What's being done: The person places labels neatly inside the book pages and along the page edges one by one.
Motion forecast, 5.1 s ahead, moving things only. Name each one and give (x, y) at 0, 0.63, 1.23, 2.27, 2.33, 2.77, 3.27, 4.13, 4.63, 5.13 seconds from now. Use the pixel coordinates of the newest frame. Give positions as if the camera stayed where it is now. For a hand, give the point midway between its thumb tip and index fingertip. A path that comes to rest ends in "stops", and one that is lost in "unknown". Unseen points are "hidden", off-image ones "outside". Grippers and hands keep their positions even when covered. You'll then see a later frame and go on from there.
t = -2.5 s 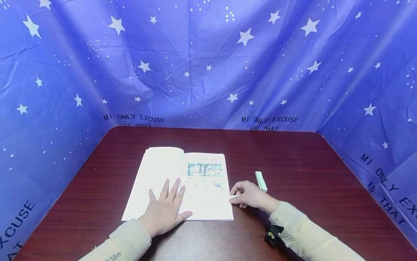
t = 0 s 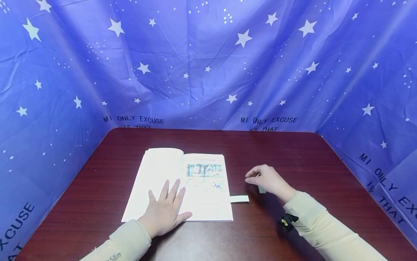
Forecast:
right hand: (252, 180) (260, 177) (264, 177) stops

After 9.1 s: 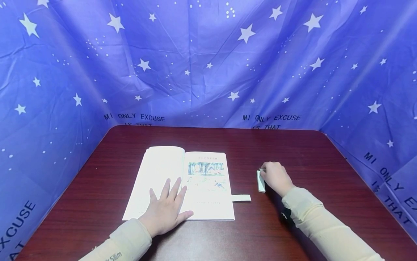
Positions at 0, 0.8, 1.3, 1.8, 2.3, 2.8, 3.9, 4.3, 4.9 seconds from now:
pale green sticky label strip: hidden (262, 170) (262, 170) (262, 170) (261, 169) (257, 168) (244, 175) (239, 176) (235, 180)
right hand: (269, 172) (269, 173) (269, 173) (266, 170) (264, 168) (257, 167) (245, 175) (243, 175) (238, 180)

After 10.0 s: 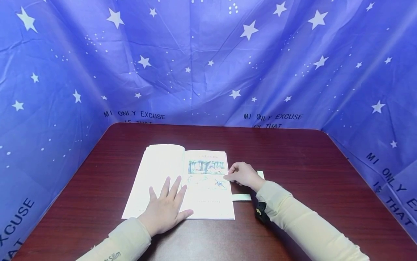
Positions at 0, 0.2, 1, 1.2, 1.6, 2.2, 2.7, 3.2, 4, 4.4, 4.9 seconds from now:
right hand: (233, 178) (232, 177) (232, 177) (232, 178) (233, 179) (234, 179) (234, 178) (236, 176) (251, 168) (260, 170) (265, 174)

